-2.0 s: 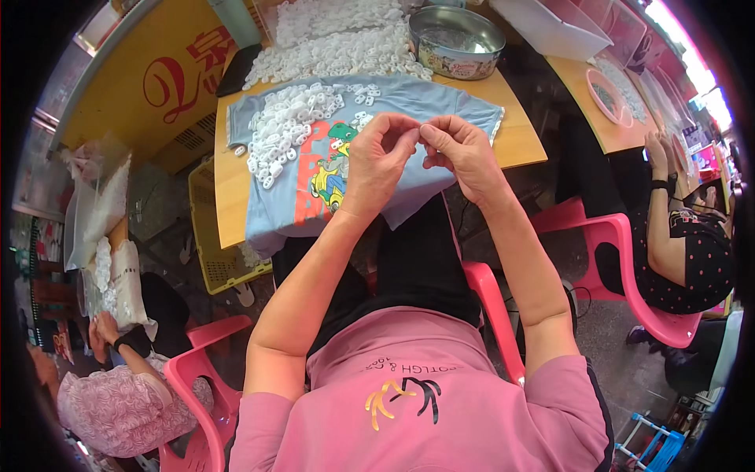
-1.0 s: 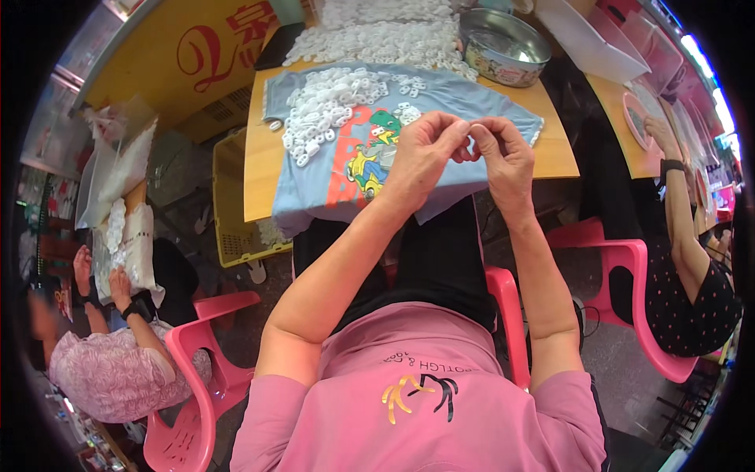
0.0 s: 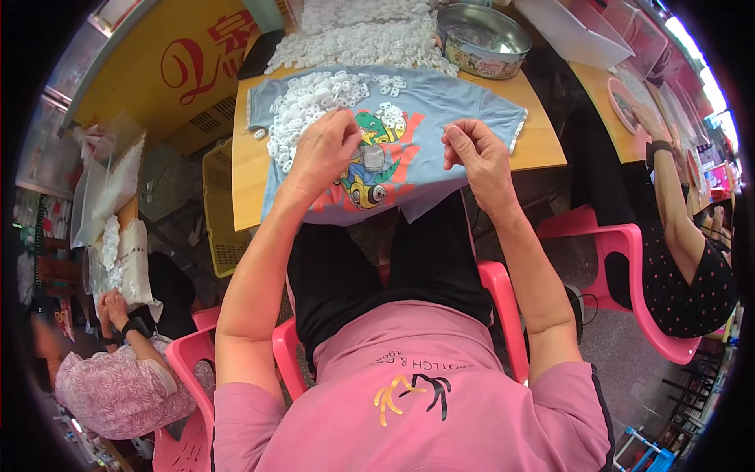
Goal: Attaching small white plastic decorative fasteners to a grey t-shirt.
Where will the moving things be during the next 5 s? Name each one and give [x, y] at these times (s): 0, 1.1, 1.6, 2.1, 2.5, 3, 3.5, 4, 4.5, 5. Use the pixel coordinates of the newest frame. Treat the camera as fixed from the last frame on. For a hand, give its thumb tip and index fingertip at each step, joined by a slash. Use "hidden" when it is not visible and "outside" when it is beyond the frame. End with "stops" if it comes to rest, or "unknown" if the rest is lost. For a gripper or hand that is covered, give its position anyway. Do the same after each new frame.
small white plastic fastener insert: hidden [436, 163] [432, 164] [430, 165] [428, 161] [406, 168] [411, 199] [406, 215] [361, 208] [270, 215]
left hand: [358, 133]/[352, 127] [431, 167]/[430, 163] [429, 168]/[427, 165] [428, 169]/[426, 166] [428, 166]/[428, 165] [403, 171]/[403, 172] [407, 204]/[407, 202] [402, 221]/[401, 220] [356, 216]/[358, 213] [267, 220]/[270, 218]
right hand: [452, 130]/[445, 129] [466, 158]/[449, 154] [460, 159]/[447, 155] [455, 161]/[442, 157] [444, 160]/[437, 154] [431, 172]/[435, 158] [426, 199]/[431, 195] [417, 214]/[423, 218] [372, 206]/[376, 215] [297, 166]/[296, 161]

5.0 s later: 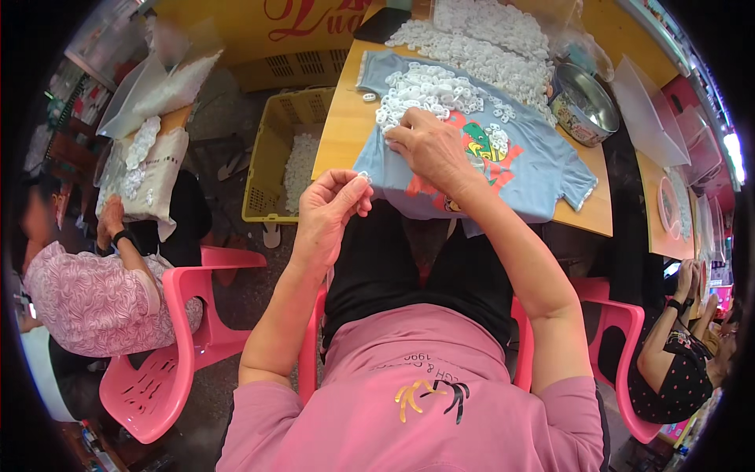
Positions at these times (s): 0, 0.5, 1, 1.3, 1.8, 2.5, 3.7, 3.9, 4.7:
small white plastic fastener insert: [363, 177] [382, 170] [414, 164] [442, 166] [449, 164] [464, 169] [469, 203] [459, 193] hidden
white oval plastic fastener shell: hidden [390, 149] [440, 151] [461, 162] [467, 160] [469, 168] [470, 203] [460, 193] hidden
left hand: [360, 180]/[361, 179] [378, 173]/[378, 173] [413, 167]/[411, 168] [441, 171]/[439, 171] [448, 169]/[447, 170] [462, 176]/[459, 177] [474, 216]/[495, 208] [463, 203]/[484, 200] [301, 122]/[299, 111]
right hand: [397, 142]/[397, 137] [393, 151]/[396, 141] [449, 151]/[440, 142] [476, 162]/[462, 151] [480, 167]/[473, 152] [478, 179]/[475, 161] [488, 207]/[496, 147] [477, 198]/[482, 148] [541, 168]/[544, 163]

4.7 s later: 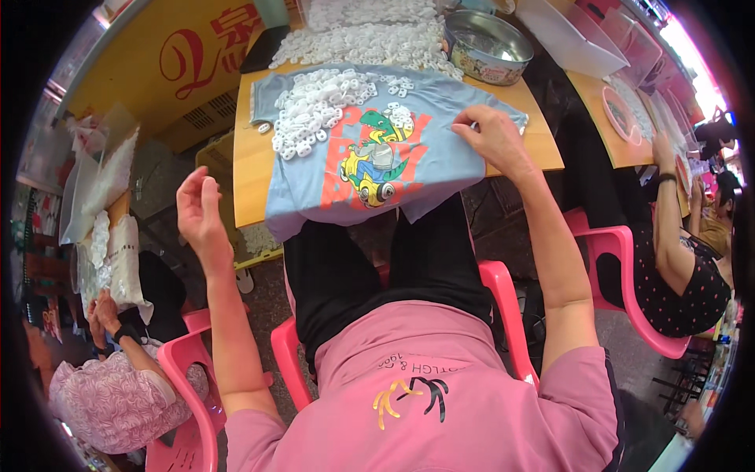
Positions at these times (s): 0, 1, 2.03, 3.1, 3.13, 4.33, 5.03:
left hand: [206, 184]/[203, 172] outside [348, 146]/[348, 140] [366, 98]/[366, 92] [366, 97]/[366, 91] [408, 152]/[404, 148] [411, 151]/[411, 154]
right hand: [459, 127]/[461, 121] [464, 110]/[460, 102] [451, 118]/[449, 122] [445, 124]/[445, 128] [445, 124]/[445, 128] [424, 151]/[421, 148] [444, 134]/[436, 137]

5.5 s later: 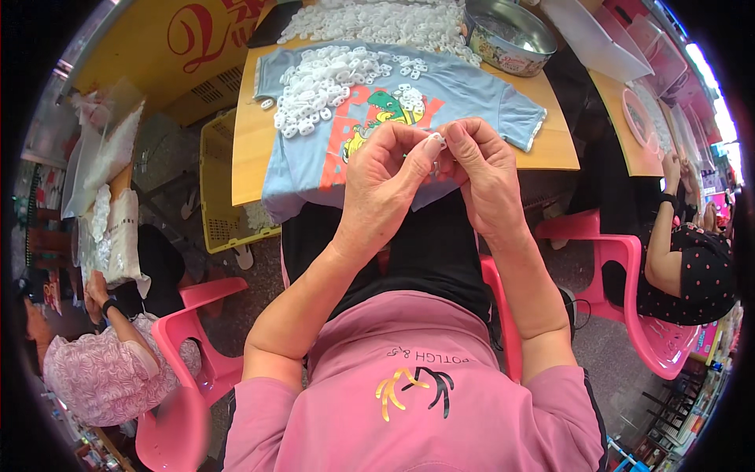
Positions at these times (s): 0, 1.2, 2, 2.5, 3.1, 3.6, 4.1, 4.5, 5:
small white plastic fastener insert: [435, 139] [427, 148] [420, 158] [419, 171] [312, 155] [301, 154] [337, 150] [343, 147] [352, 144]
white oval plastic fastener shell: hidden hidden hidden hidden hidden hidden [351, 122] [361, 135] [368, 132]
left hand: [436, 142]/[433, 144] [420, 149]/[422, 152] [418, 159]/[416, 164] [419, 176]/[414, 180] [311, 159]/[315, 163] [299, 157]/[302, 157] [330, 152]/[335, 150] [336, 149]/[343, 147] [347, 150]/[353, 150]
right hand: [457, 130]/[442, 134] [441, 148]/[449, 140] [440, 154]/[447, 152] [426, 178]/[436, 178] [339, 117]/[342, 111] [329, 113]/[339, 103] [356, 116]/[349, 114] [374, 135]/[368, 125] [382, 136]/[372, 124]

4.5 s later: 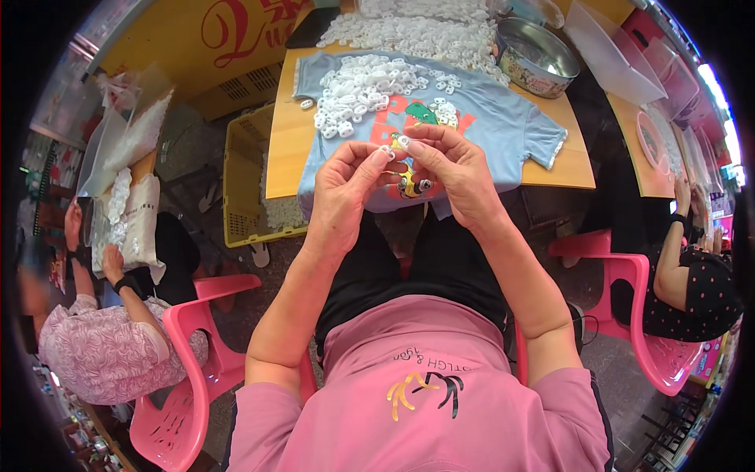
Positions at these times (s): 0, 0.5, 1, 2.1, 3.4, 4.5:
small white plastic fastener insert: [387, 151] [396, 149] [396, 147] [403, 155] hidden [446, 129]
white oval plastic fastener shell: [403, 142] [412, 139] [410, 140] [404, 153] hidden [447, 128]
left hand: [381, 152]/[387, 151] [393, 153]/[396, 154] [394, 152]/[397, 154] [383, 163]/[398, 149] [257, 173]/[239, 164] [434, 138]/[441, 132]
right hand: [417, 142]/[410, 133] [425, 144]/[416, 132] [421, 149]/[417, 131] [422, 155]/[409, 127] [492, 107]/[488, 102] [458, 119]/[445, 118]

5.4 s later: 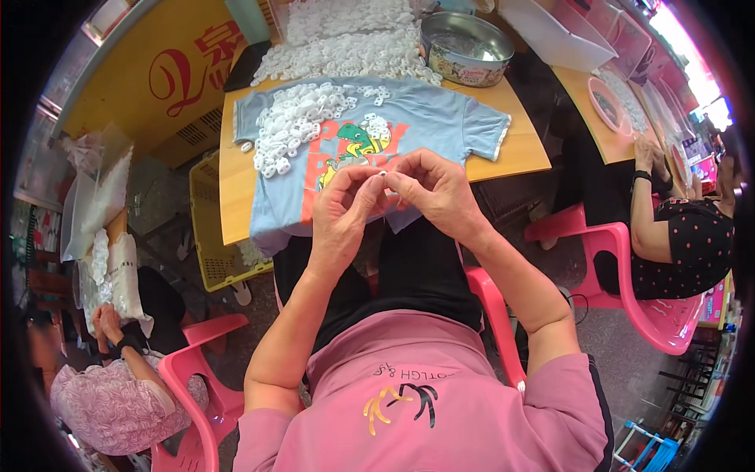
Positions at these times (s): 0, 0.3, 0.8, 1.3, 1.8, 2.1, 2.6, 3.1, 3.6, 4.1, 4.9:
small white plastic fastener insert: [383, 175] [374, 178] [378, 182] [378, 177] [379, 175] [381, 178] [383, 180] [372, 173] [371, 186] [371, 192] [310, 190]
left hand: [378, 178]/[382, 174] [371, 183]/[374, 180] [374, 184]/[379, 183] [372, 179]/[377, 178] [375, 180]/[379, 177] [378, 184]/[380, 181] [381, 185]/[381, 187] [372, 177]/[371, 181] [366, 186]/[369, 191] [373, 197]/[371, 197] [305, 192]/[311, 192]
right hand: [393, 178]/[391, 175] [433, 118]/[435, 111] [432, 110]/[433, 106] [436, 112]/[428, 112] [404, 158]/[395, 162] [399, 163]/[388, 170] [393, 170]/[395, 175] [382, 165]/[378, 175] [384, 183]/[386, 177] [378, 192]/[385, 198] [300, 151]/[301, 145]

